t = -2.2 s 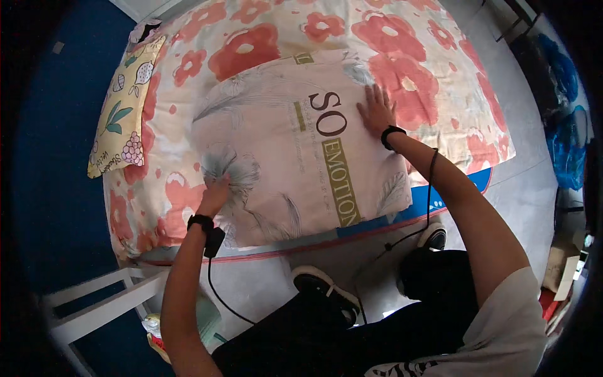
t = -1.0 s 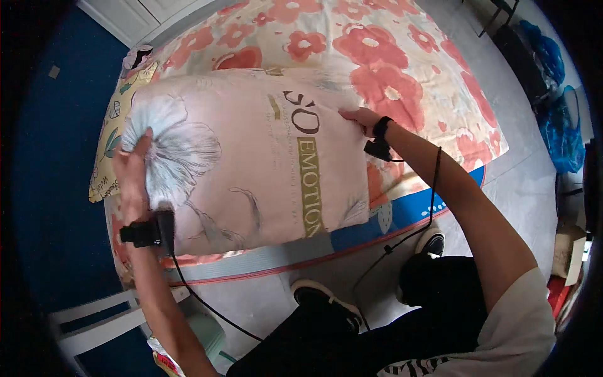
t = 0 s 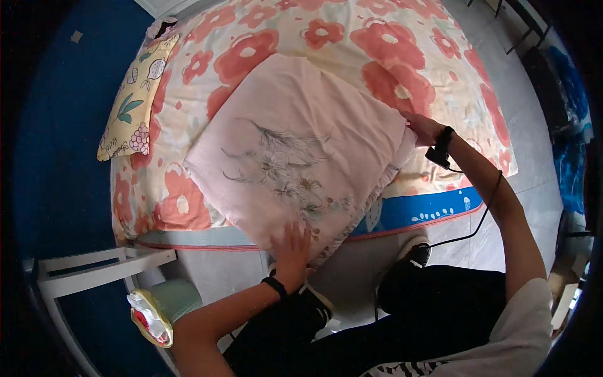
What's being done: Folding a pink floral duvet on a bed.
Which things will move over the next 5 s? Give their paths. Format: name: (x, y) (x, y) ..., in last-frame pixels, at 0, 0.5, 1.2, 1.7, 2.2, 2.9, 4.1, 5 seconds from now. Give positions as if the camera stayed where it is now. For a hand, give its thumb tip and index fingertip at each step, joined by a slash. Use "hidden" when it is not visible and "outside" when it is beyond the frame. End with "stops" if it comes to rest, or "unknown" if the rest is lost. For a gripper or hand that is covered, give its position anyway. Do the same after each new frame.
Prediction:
pink floral duvet: (297, 156) (294, 162) (290, 168) (305, 156) (265, 51) (313, 114) (298, 129) (291, 131)
left hand: (309, 257)/(308, 228) (319, 258)/(321, 232) (291, 239)/(284, 234) (210, 217)/(234, 208) (110, 113)/(120, 103) (231, 176)/(227, 170) (224, 185)/(220, 183) (206, 127)/(193, 118)
right hand: (400, 109)/(388, 120) (396, 109)/(398, 109) (382, 124)/(386, 129) (394, 73)/(380, 61) outside (385, 145)/(381, 137) (389, 159)/(385, 157) (387, 154)/(382, 150)

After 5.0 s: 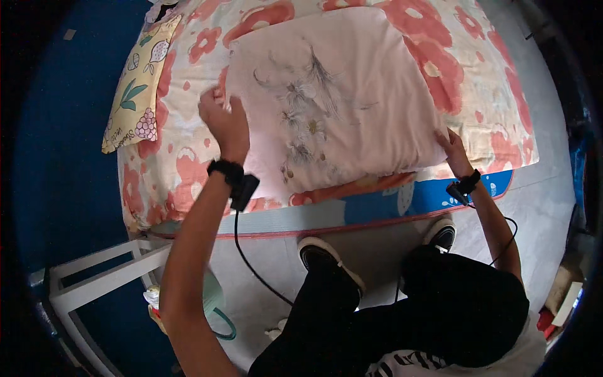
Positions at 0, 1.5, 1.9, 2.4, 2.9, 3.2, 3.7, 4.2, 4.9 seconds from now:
pink floral duvet: (330, 104) (318, 73) (317, 70) (324, 89) (373, 104) (367, 103) (387, 101) (394, 99) (399, 85)
left hand: (233, 97)/(217, 88) (235, 92)/(235, 94) (235, 103)/(235, 105) (257, 142)/(258, 144) (344, 189)/(332, 177) (332, 170)/(323, 164) (381, 194)/(377, 182) (290, 65)/(284, 69) (311, 114)/(300, 89)
right hand: (437, 132)/(429, 127) (367, 1)/(365, 6) (380, 15)/(380, 19) (404, 114)/(407, 116) (470, 105)/(468, 110) (472, 120)/(467, 123) (493, 82)/(491, 90) (458, 153)/(459, 157) (489, 105)/(485, 108)

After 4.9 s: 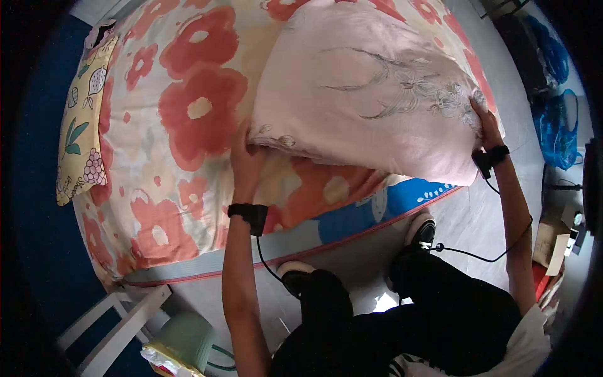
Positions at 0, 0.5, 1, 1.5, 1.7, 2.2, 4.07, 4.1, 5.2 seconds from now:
pink floral duvet: (367, 92) (360, 99) (365, 100) (375, 106) (368, 126) (360, 117) (117, 237) (124, 220) (90, 214)
left hand: (265, 145)/(247, 116) (232, 134)/(224, 122) (353, 169)/(358, 165) (376, 176)/(365, 159) (361, 171)/(360, 163) (398, 217)/(385, 202) (119, 284)/(122, 279) (130, 278)/(133, 273) (59, 289)/(64, 273)
right hand: (470, 101)/(463, 102) (450, 146)/(435, 146) (466, 91)/(449, 95) (476, 73)/(468, 70) (468, 95)/(463, 94) (470, 90)/(458, 84) (92, 154)/(98, 156) (104, 152)/(111, 154) (38, 157)/(43, 149)

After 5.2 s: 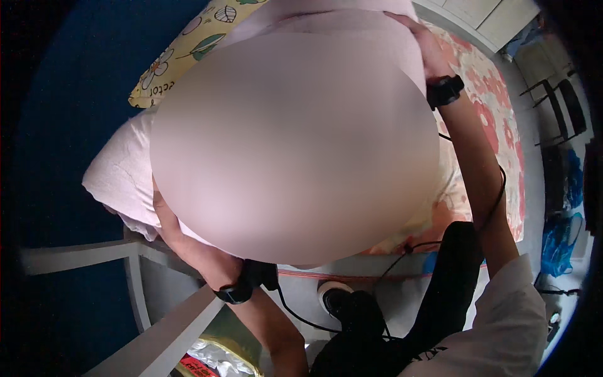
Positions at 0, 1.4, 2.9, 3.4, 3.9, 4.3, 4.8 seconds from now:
pink floral duvet: (278, 127) (347, 158) (341, 149) stops
cream bed sheet with red flowers: (450, 165) (450, 165) (237, 163) (228, 173) (225, 169) (236, 169) (196, 151)
left hand: (157, 182)/(175, 164) (327, 228)/(323, 229) (191, 197)/(183, 194) (177, 200)/(175, 201) (142, 209)/(130, 217) (159, 194)/(144, 198) (171, 75)/(168, 75)
right hand: (393, 17)/(376, 15) (433, 170)/(439, 176) (236, 236)/(229, 208) (230, 234)/(220, 216) (225, 229)/(212, 210) (232, 230)/(220, 214) (159, 228)/(163, 260)

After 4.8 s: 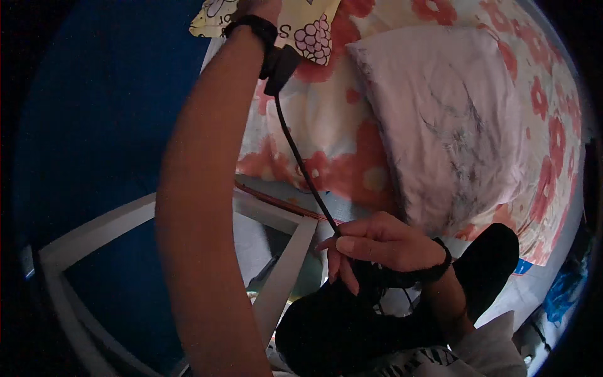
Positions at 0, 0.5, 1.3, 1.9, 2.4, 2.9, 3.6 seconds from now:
left hand: (278, 4)/(271, 3) (201, 34)/(204, 36) (227, 142)/(210, 145) (234, 149)/(224, 138) (211, 145)/(209, 145) (209, 119)/(211, 113) (216, 121)/(207, 112)
right hand: (339, 243)/(333, 271) (194, 234)/(216, 271) (321, 174)/(314, 156) (320, 171)/(314, 152) (317, 172)/(314, 150) (316, 175)/(312, 149) (315, 172)/(309, 152)

